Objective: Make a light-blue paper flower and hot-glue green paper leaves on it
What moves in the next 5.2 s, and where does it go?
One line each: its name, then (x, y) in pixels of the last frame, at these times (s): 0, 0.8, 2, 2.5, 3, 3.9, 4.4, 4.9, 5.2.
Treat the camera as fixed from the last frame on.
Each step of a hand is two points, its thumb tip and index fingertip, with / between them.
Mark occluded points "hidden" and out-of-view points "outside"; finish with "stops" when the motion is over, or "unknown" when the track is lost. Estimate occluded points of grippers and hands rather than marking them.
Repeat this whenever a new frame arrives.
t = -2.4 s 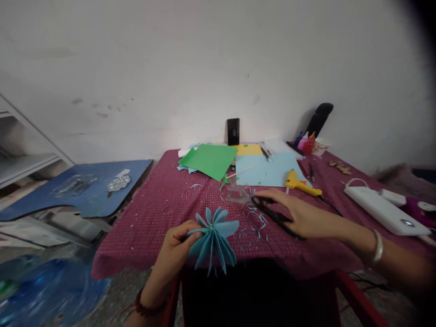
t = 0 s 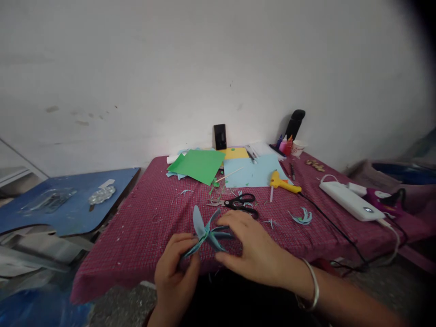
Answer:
light-blue paper flower: (206, 236) (209, 250) (211, 266) (214, 245) (214, 256) (210, 280) (226, 308) (230, 316) (228, 316)
black-handled scissors: (234, 203) (234, 203) (234, 203) (234, 203) (234, 203) (240, 225) (252, 269) (261, 284) (261, 283)
left hand: (195, 249)/(199, 245) (205, 248)/(209, 253) (209, 253)/(211, 258) (207, 243)/(205, 240) (214, 245)/(212, 246) (204, 273)/(204, 277) (215, 303)/(225, 288) (222, 316)/(230, 315) (223, 311)/(229, 296)
right hand: (219, 255)/(216, 233) (215, 243)/(214, 249) (215, 249)/(219, 255) (220, 228)/(225, 231) (218, 236)/(224, 239) (254, 235)/(233, 219) (274, 269)/(249, 259) (279, 283)/(266, 281) (281, 286)/(267, 283)

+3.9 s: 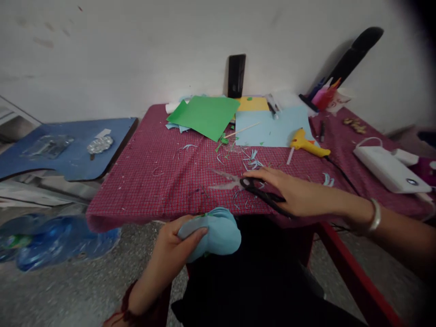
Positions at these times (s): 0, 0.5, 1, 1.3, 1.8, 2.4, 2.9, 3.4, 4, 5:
light-blue paper flower: (213, 234) (228, 261) (232, 268) (230, 267) (230, 265) (234, 260) stops
black-handled scissors: (251, 186) (260, 229) (269, 244) (268, 243) (266, 244) (264, 245) (259, 241) (256, 239) stops
left hand: (207, 229)/(206, 231) (217, 255)/(228, 244) (224, 267)/(232, 267) (225, 263)/(231, 250) (223, 251)/(227, 244) (227, 249)/(236, 253) (225, 243)/(234, 252) (218, 242)/(227, 243) stops
right hand: (265, 197)/(244, 179) (284, 231)/(257, 221) (289, 246)/(274, 242) (289, 247)/(274, 244) (286, 249)/(274, 251) (281, 259)/(270, 249) (276, 272)/(259, 242) (270, 256)/(256, 240) (265, 270)/(256, 245) (264, 254)/(256, 243)

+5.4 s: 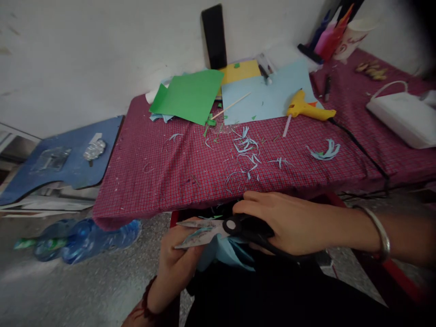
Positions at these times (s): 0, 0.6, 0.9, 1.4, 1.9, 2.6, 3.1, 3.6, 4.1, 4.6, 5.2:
light-blue paper flower: (218, 250) (214, 242) (204, 227) (198, 200) (183, 165) (162, 157) (160, 169) (166, 163) (167, 174) (175, 179) (191, 188)
black-handled scissors: (236, 226) (234, 189) (241, 148) (257, 145) stops
left hand: (204, 234)/(213, 233) (196, 226)/(205, 226) (184, 227)/(188, 231) (123, 181)/(159, 167) (180, 180)/(178, 181) (139, 171)/(152, 176) (149, 168)/(152, 169) (140, 164)/(137, 182) (152, 194)/(163, 188) (157, 203)/(164, 198) (183, 202)/(186, 199)
right hand: (253, 238)/(241, 226) (244, 204)/(236, 190) (255, 154)/(241, 149) (204, 176)/(213, 172) (196, 125)/(194, 124) (179, 151)/(184, 150) (176, 165)/(185, 163) (192, 159)/(192, 165) (206, 177)/(190, 164) (213, 191)/(206, 184) (212, 192)/(196, 194)

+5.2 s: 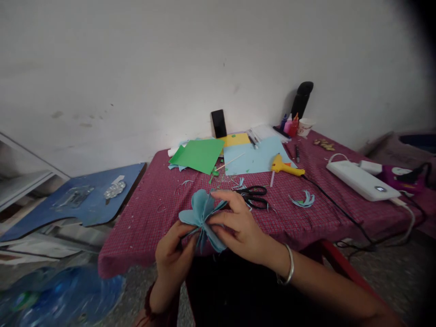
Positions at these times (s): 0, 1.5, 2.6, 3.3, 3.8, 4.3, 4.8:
light-blue paper flower: (202, 221) (211, 237) (221, 258) (215, 239) (217, 239) (219, 250) (223, 257)
left hand: (195, 233)/(199, 230) (205, 242)/(210, 246) (214, 254)/(222, 261) (203, 248)/(208, 248) (206, 248)/(211, 250) (212, 252)/(218, 249) (214, 255)/(224, 255)
right hand: (216, 224)/(206, 225) (216, 236)/(216, 241) (225, 260)/(227, 265) (238, 233)/(232, 229) (234, 236)/(233, 235) (226, 250)/(225, 255) (229, 257)/(228, 262)

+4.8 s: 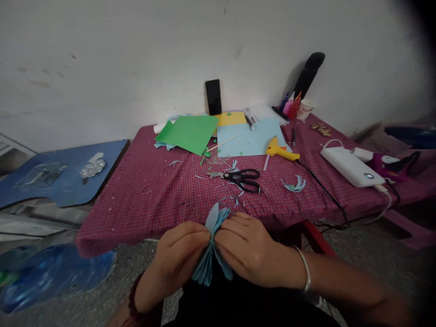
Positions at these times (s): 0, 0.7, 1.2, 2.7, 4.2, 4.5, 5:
light-blue paper flower: (213, 243) (213, 228) (208, 228) (204, 215) (197, 201) (205, 201) (209, 201)
yellow hot glue gun: (279, 151) (279, 151) (279, 151) (279, 151) (302, 138) (268, 213) (262, 212)
left hand: (202, 242)/(214, 242) (198, 229)/(203, 236) (192, 231)/(196, 242) (194, 220)/(198, 222) (188, 215)/(196, 216) (198, 216)/(206, 214) (203, 213)/(209, 215)
right hand: (219, 244)/(218, 248) (228, 221)/(224, 225) (226, 219)/(221, 224) (215, 213)/(214, 219) (299, 144)/(285, 150) (274, 222)/(256, 231) (266, 219)/(253, 228)

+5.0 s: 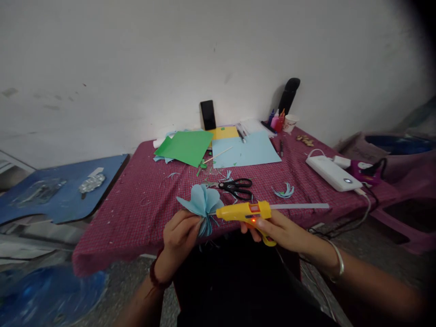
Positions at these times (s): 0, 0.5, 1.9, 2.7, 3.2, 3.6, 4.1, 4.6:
light-blue paper flower: (204, 209) (205, 212) (207, 222) (201, 218) (194, 218) (201, 221) (204, 225) (208, 231)
yellow hot glue gun: (249, 215) (251, 220) (255, 248) (264, 201) (262, 163) stops
left hand: (199, 220)/(204, 221) (199, 221)/(204, 222) (197, 228)/(202, 228) (190, 225)/(196, 224) (185, 223)/(189, 223) (192, 228)/(196, 229) (196, 230)/(202, 231) (201, 236)/(205, 236)
right hand: (253, 221)/(245, 233) (256, 234)/(249, 236) (251, 261)/(246, 245) (268, 207)/(257, 220) (260, 164)/(261, 161) (225, 216)/(221, 214) (213, 224)/(211, 225) (213, 227)/(211, 233)

